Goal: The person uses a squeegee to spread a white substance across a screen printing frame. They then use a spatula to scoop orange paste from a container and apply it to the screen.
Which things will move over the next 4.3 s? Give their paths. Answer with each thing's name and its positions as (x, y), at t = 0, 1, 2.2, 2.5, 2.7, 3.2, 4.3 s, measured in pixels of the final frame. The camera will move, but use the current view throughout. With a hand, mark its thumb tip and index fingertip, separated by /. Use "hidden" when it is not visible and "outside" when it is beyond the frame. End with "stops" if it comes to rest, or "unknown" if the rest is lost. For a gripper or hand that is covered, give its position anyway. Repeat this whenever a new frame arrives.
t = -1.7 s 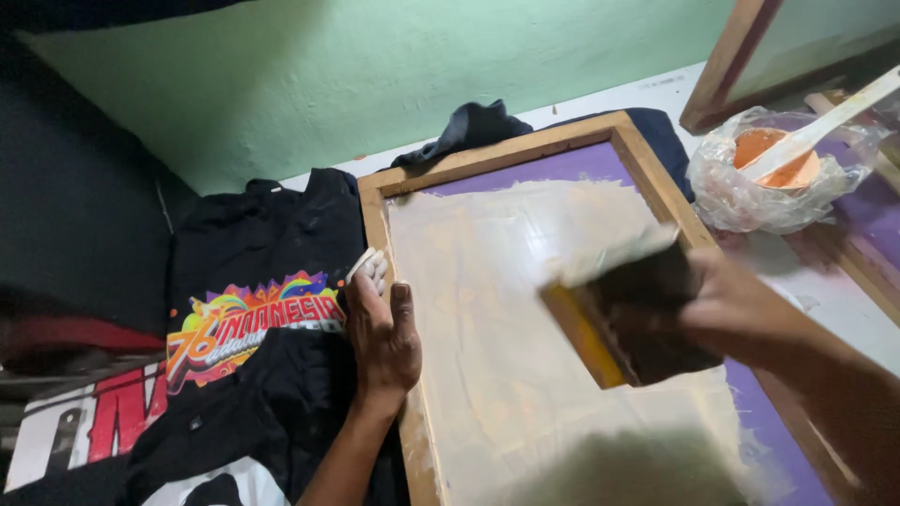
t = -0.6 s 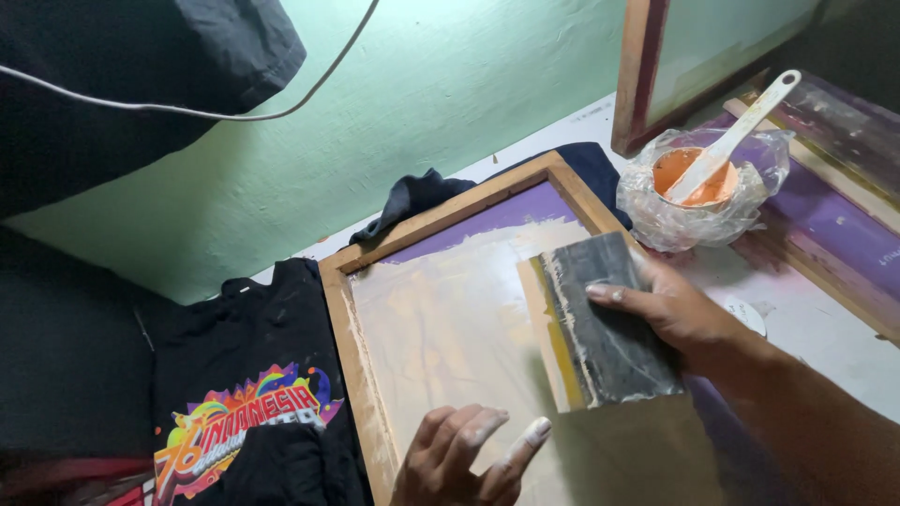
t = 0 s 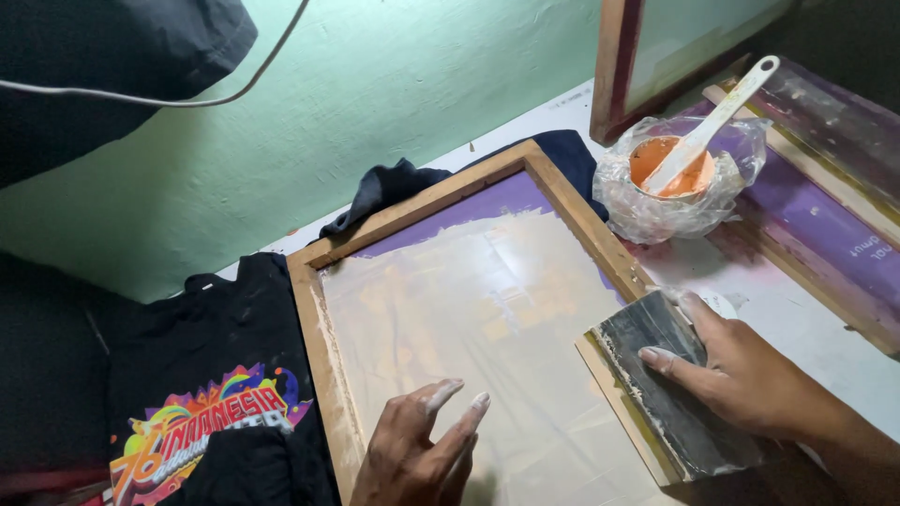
dark squeegee with yellow blade: (669, 391) (639, 344) stops
white plastic spatula: (709, 125) (696, 126) (873, 297) (866, 296) (889, 329) outside outside
cup of orange paste in plastic bag: (671, 173) (654, 173) (795, 338) (764, 346) (760, 353) (764, 357) (766, 359)
left hand: (459, 425)/(485, 399) (625, 153)/(596, 172) (772, 368)/(688, 255) (670, 335)/(688, 278) (668, 345)/(688, 283) (684, 358)/(693, 284) (710, 373)/(693, 287)
right hand: (649, 352)/(648, 308) (706, 182)/(691, 186) outside (878, 315)/outside (843, 346)/(859, 349) outside outside

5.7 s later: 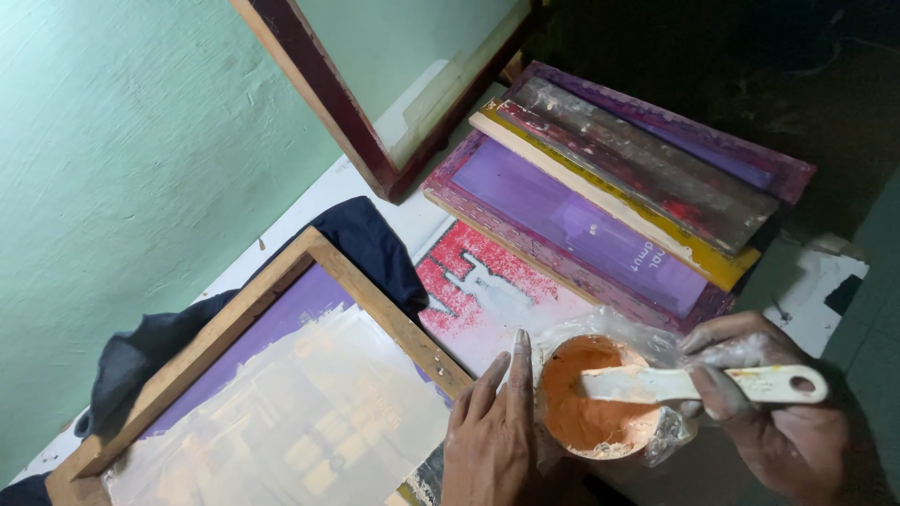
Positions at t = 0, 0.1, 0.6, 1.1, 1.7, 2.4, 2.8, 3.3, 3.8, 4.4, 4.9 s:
white plastic spatula: (700, 384) (699, 398) (728, 381) (710, 384) (681, 408) (712, 389) (715, 379) (796, 353) (631, 436) outside outside
left hand: (528, 410)/(519, 338) (544, 411)/(519, 339) (539, 411)/(514, 338) (546, 410)/(512, 340) (536, 404)/(515, 344) (522, 403)/(514, 343) (512, 401)/(506, 342) outside/(514, 343) outside/(362, 477) outside outside
right hand: (698, 369)/(688, 357) (697, 383)/(687, 398) (735, 356)/(711, 369) (721, 363)/(716, 379) (668, 386)/(666, 375) (724, 372)/(719, 365) (760, 365)/(746, 357) (870, 358)/(859, 331) unknown

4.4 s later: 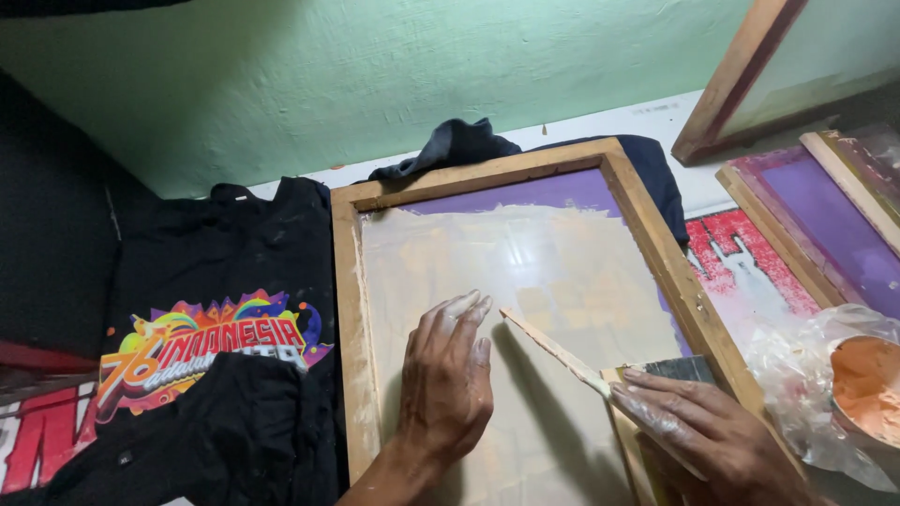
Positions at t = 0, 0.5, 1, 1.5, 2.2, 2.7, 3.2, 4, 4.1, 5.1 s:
white plastic spatula: (598, 382) (561, 370) (546, 378) (544, 396) (694, 355) (825, 426) outside outside outside outside
cup of orange paste in plastic bag: (865, 389) (865, 389) (865, 389) (865, 389) (865, 389) (865, 389) (865, 389) (862, 396) (864, 396) (838, 397)
left hand: (480, 343)/(487, 296) (468, 343)/(476, 298) (468, 343)/(472, 297) (472, 343)/(472, 295) (475, 341)/(476, 291) (600, 385)/(598, 322) (818, 465)/(790, 328) (829, 445)/(805, 337) (829, 441)/(804, 340) (796, 439)/(781, 347)
right hand: (658, 452)/(624, 398) (619, 438)/(576, 394) (581, 442)/(551, 392) (593, 466)/(560, 420) (755, 360)/(715, 363) unknown

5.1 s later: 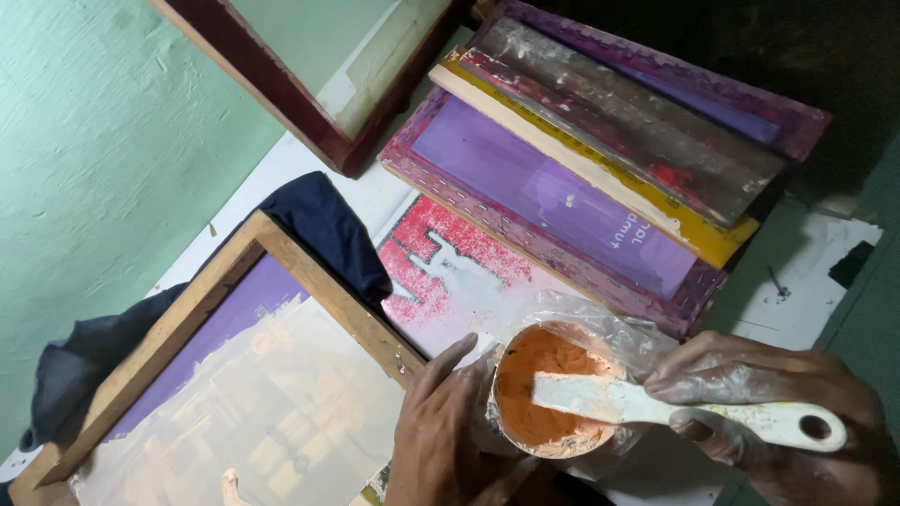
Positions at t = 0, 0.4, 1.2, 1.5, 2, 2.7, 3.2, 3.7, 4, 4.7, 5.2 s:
white plastic spatula: (686, 410) (694, 416) (706, 417) (685, 408) (702, 410) (686, 417) (688, 428) (705, 422) (722, 416) (712, 414) (725, 381)
left hand: (546, 459)/(502, 353) (543, 453)/(499, 355) (541, 455)/(501, 354) (543, 455)/(495, 357) (540, 452)/(497, 354) (540, 457)/(498, 354) (537, 456)/(495, 356) (535, 456)/(500, 358) (539, 458)/(502, 356) (535, 456)/(501, 360) (543, 453)/(479, 343)
right hand: (693, 417)/(666, 402) (692, 418)/(666, 404) (719, 446)/(679, 408) (679, 434)/(666, 399) (709, 425)/(678, 395) (684, 443)/(717, 407) (685, 450)/(671, 427) (736, 421)/(700, 427) (729, 406)/(722, 414) (725, 396)/(690, 416) (843, 336)/(780, 370)

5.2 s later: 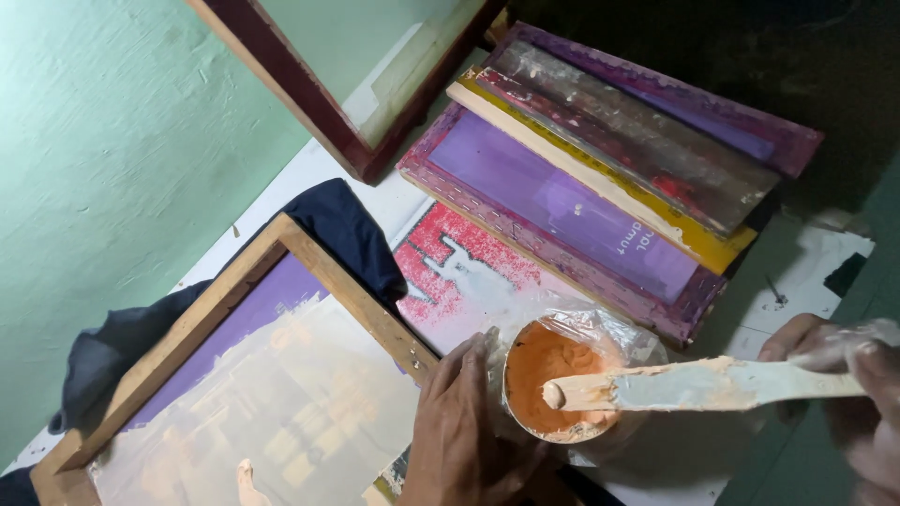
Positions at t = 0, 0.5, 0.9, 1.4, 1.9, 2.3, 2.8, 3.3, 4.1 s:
white plastic spatula: (731, 384) (714, 321) (726, 393) (645, 428) (796, 330) (676, 395) outside (342, 505) outside
cup of orange paste in plastic bag: (565, 379) (573, 371) (576, 376) (576, 374) (584, 372) stops
left hand: (554, 445)/(494, 336) (573, 488)/(484, 319) (590, 474)/(485, 326) (588, 478)/(490, 332) (535, 481)/(426, 342) outside/(187, 465) outside outside outside
right hand: (846, 340)/(786, 374) (711, 307)/(683, 313) (753, 390)/(731, 382) (638, 470)/(621, 415) (860, 331)/(801, 334) (695, 409)/(696, 404) outside outside outside

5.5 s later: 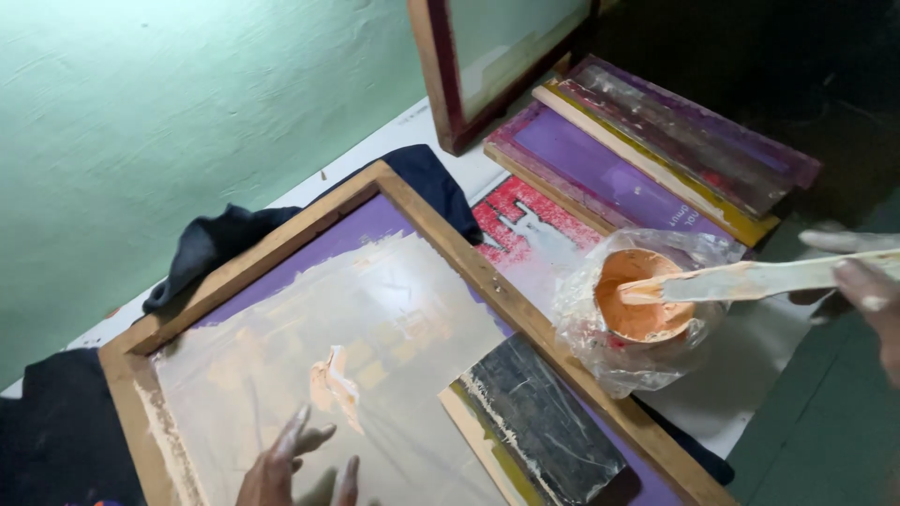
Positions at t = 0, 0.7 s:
left hand: (348, 471)/(306, 402) (599, 391)/(558, 277)

